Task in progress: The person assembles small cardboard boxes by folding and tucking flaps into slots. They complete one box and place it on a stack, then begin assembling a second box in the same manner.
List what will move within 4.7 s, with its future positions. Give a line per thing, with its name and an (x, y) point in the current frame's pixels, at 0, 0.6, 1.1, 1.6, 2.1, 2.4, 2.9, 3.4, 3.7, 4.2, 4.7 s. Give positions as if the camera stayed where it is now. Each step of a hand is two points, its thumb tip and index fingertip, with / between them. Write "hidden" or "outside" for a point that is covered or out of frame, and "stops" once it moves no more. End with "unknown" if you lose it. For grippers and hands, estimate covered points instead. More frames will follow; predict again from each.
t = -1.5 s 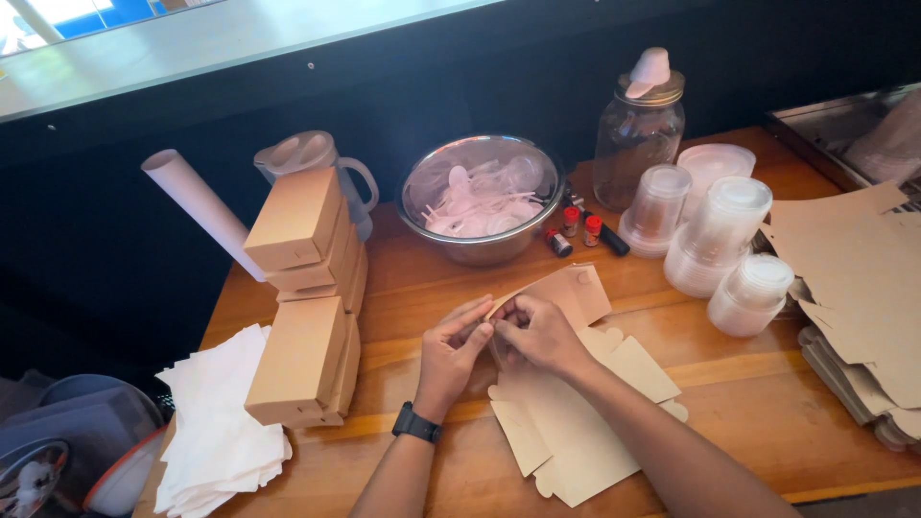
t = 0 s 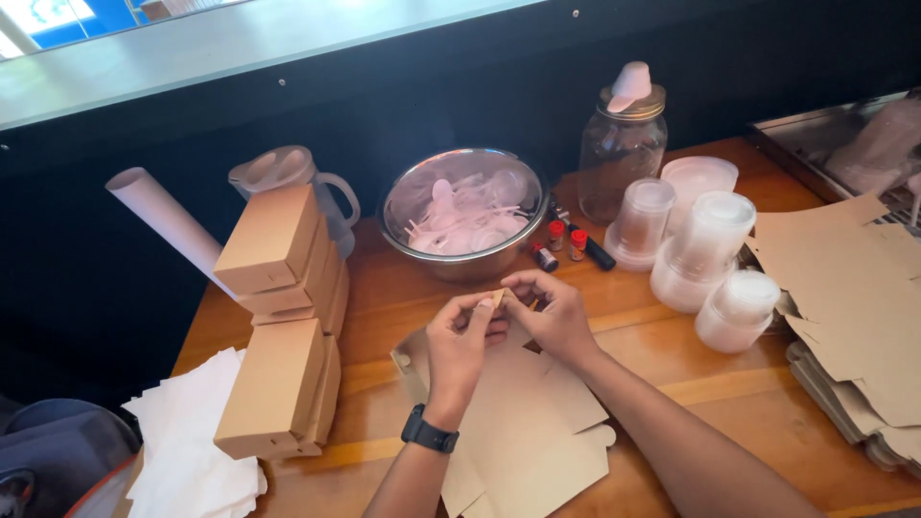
die-cut brown cardboard box blank: (512, 411) (498, 351) (506, 303) (501, 292) (511, 294) (510, 294) (507, 306) (501, 296) (509, 296) (484, 278) (415, 300)
left hand: (489, 301)/(493, 293) (472, 272)/(430, 271) (517, 239)/(497, 241) (515, 247)/(499, 250) (524, 247)/(507, 248) (523, 247)/(511, 251) (499, 248)/(484, 245) (507, 255)/(505, 250) (514, 258)/(503, 250) (507, 261)/(500, 246) (475, 271)/(468, 262)
right hand: (506, 301)/(505, 282) (511, 240)/(513, 215) (524, 239)/(530, 201) (524, 238)/(529, 205) (528, 238)/(523, 181) (526, 238)/(524, 186) (519, 237)/(525, 191) (520, 235)/(535, 191) (522, 244)/(536, 195) (527, 244)/(532, 219) (499, 276)/(504, 249)

